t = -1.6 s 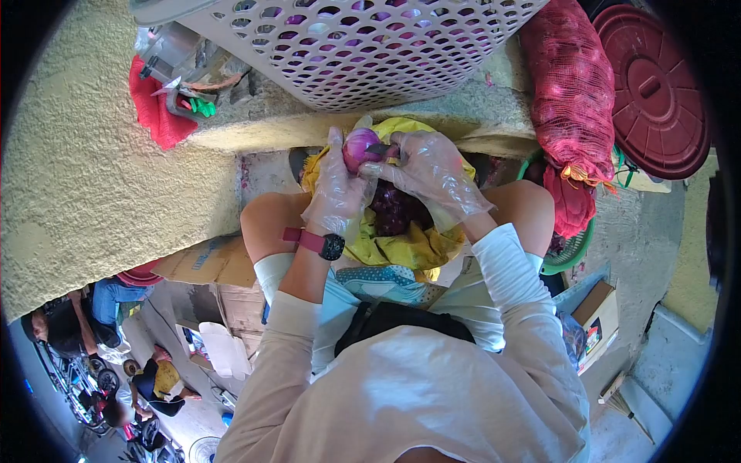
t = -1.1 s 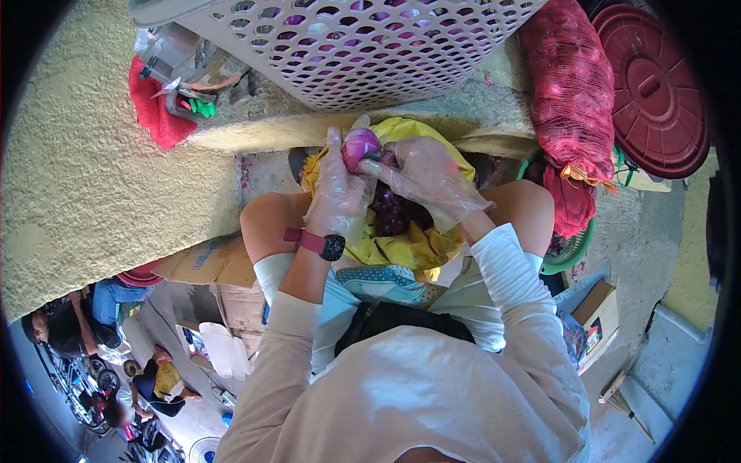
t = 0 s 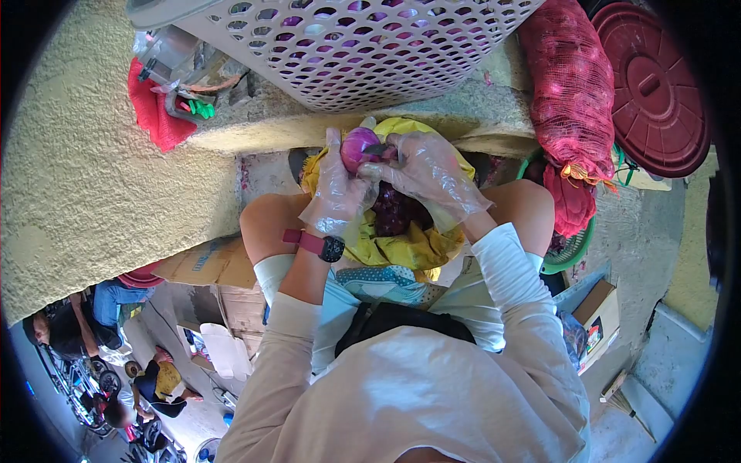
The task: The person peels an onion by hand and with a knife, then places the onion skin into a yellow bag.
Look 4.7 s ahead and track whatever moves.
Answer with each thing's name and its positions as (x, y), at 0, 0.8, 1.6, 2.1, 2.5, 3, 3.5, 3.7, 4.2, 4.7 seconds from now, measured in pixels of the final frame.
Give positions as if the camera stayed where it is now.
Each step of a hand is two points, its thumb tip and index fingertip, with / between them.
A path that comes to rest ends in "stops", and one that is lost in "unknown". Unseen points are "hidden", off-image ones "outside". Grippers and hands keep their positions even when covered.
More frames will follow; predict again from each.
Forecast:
small knife with a pink handle: (386, 150) (385, 167) (384, 152) (384, 168) (386, 162) (386, 145) (387, 146) (387, 148) (380, 170) (386, 143)
left hand: (326, 129)/(363, 131) (327, 127)/(369, 125) (326, 125)/(365, 131) (326, 123)/(360, 122) (311, 127)/(347, 118) (326, 124)/(363, 119) (322, 122)/(358, 113) (318, 123)/(357, 113) (321, 122)/(357, 116) (324, 121)/(361, 113)
right hand: (366, 174)/(394, 157) (367, 181)/(397, 175) (367, 174)/(396, 159) (371, 186)/(383, 169) (373, 184)/(390, 159) (366, 177)/(394, 152) (360, 166)/(390, 156) (360, 162)/(390, 165) (361, 194)/(387, 174) (363, 174)/(392, 148)

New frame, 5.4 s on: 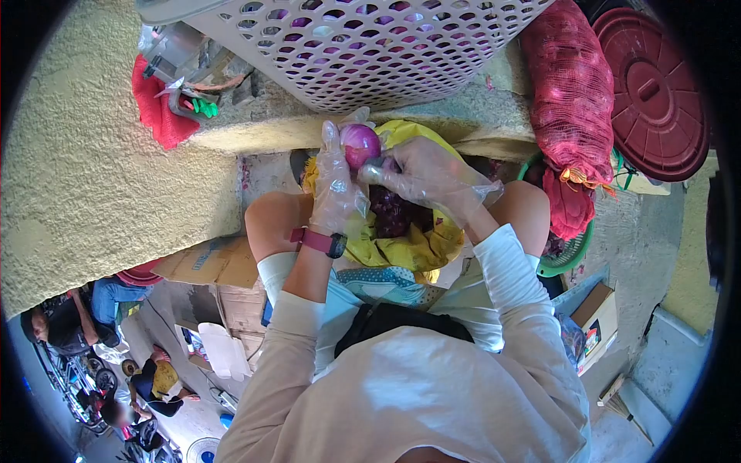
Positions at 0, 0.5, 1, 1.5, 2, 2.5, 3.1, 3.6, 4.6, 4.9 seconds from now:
red onion: (360, 145) (362, 145) (362, 145) (365, 144) (362, 142) (363, 141) (361, 140) (364, 138) (361, 119) (361, 121)
small knife with a pink handle: (384, 163) (389, 146) (387, 166) (390, 147) (388, 150) (389, 143) (390, 143) (391, 143) (392, 114) (391, 116)
left hand: (326, 122)/(362, 116) (328, 123)/(366, 116) (331, 122)/(363, 118) (337, 120)/(368, 116) (332, 122)/(362, 118) (331, 119)/(362, 114) (332, 121)/(357, 116) (338, 117)/(361, 111) (337, 87)/(361, 88) (338, 95)/(361, 93)
right hand: (366, 175)/(391, 176) (365, 174)/(397, 150) (365, 182)/(396, 172) (367, 174)/(399, 153) (365, 162)/(396, 166) (367, 170)/(401, 149) (367, 164)/(402, 152) (366, 163)/(398, 151) (366, 147)/(400, 127) (363, 150)/(395, 123)

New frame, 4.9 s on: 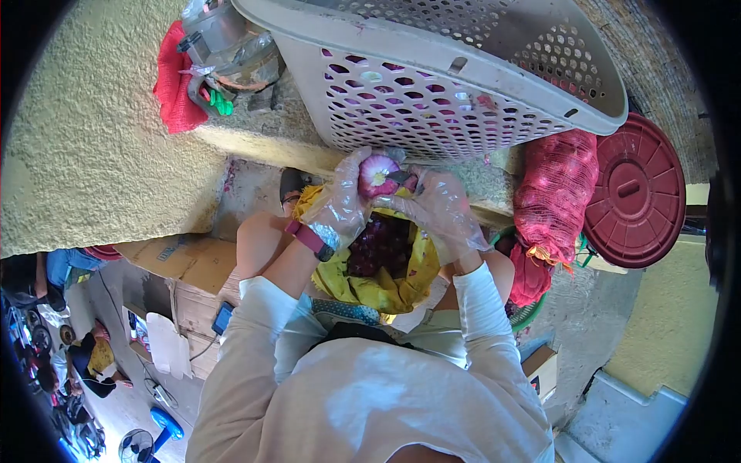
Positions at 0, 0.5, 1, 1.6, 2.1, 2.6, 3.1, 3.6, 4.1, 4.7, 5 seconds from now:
red onion: (379, 176) (382, 175) (378, 174) (377, 171) (370, 152) (386, 161) stops
small knife with a pink handle: (406, 179) (408, 180) (413, 177) (422, 168) (414, 155) (423, 163) (414, 168) (412, 168) (410, 172) (414, 168) (415, 168)
left hand: (366, 146)/(385, 149) (368, 147)/(383, 151) (368, 142)/(384, 147) (358, 141)/(378, 146) (358, 120)/(372, 121) (370, 132)/(390, 137) (370, 136)/(390, 143) (373, 137)/(392, 143) (368, 133)/(389, 138) (378, 134)/(392, 136) (386, 143)/(389, 139)
right hand: (376, 204)/(405, 184) (380, 203)/(413, 189) (388, 202)/(416, 183) (404, 189)/(431, 175) (394, 173)/(421, 161) (399, 180)/(430, 176) (389, 184)/(418, 180) (387, 180)/(415, 184) (389, 176)/(413, 187) (393, 172)/(418, 181) (396, 168)/(414, 184)

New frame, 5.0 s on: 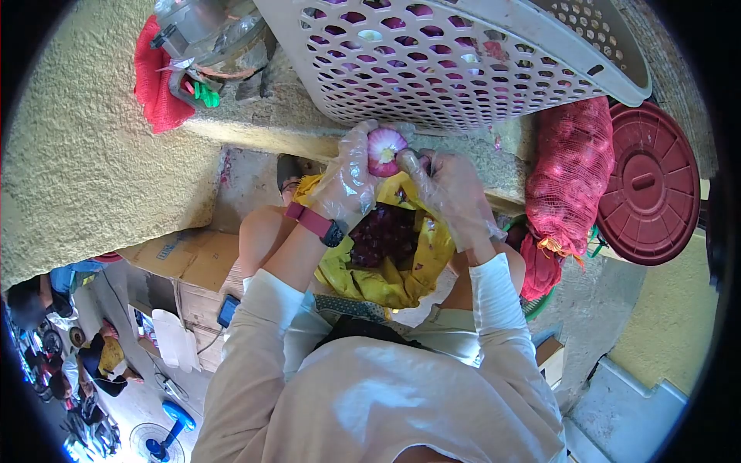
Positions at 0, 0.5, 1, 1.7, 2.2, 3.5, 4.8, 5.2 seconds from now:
small knife with a pink handle: (420, 160) (412, 177) (408, 203) (416, 167) stops
strip of onion skin: hidden hidden (385, 193) (369, 197) (371, 200) (372, 196) stops
left hand: (387, 131)/(391, 126) (369, 120)/(387, 122) (371, 123)/(389, 130) (365, 120)/(387, 128) (368, 125)/(389, 135) (367, 118)/(389, 123) stops
right hand: (399, 161)/(420, 176) (388, 180)/(410, 183) (388, 221)/(413, 206) (386, 196)/(418, 177) (388, 181)/(418, 173) (391, 172)/(412, 189) (392, 163)/(406, 187) (390, 164)/(403, 188)

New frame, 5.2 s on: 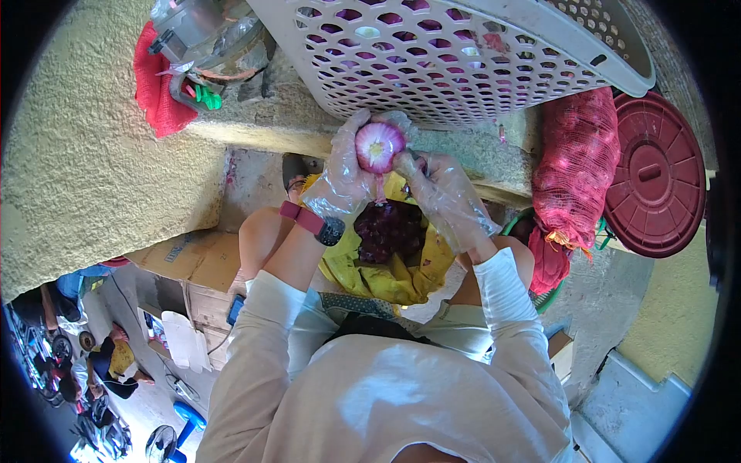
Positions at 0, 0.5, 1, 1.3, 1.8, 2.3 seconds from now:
small knife with a pink handle: (419, 162) (402, 194) (404, 213) (417, 176) (415, 160) (412, 170)
left hand: (365, 111)/(386, 110) (363, 109)/(383, 109) (369, 114)/(389, 116) (371, 119)/(389, 119) (378, 118)/(398, 124) (380, 118)/(390, 122)
right hand: (394, 160)/(409, 184) (381, 207)/(408, 195) (389, 239)/(414, 215) (384, 203)/(408, 177) (390, 177)/(413, 162) (391, 179)/(415, 178)

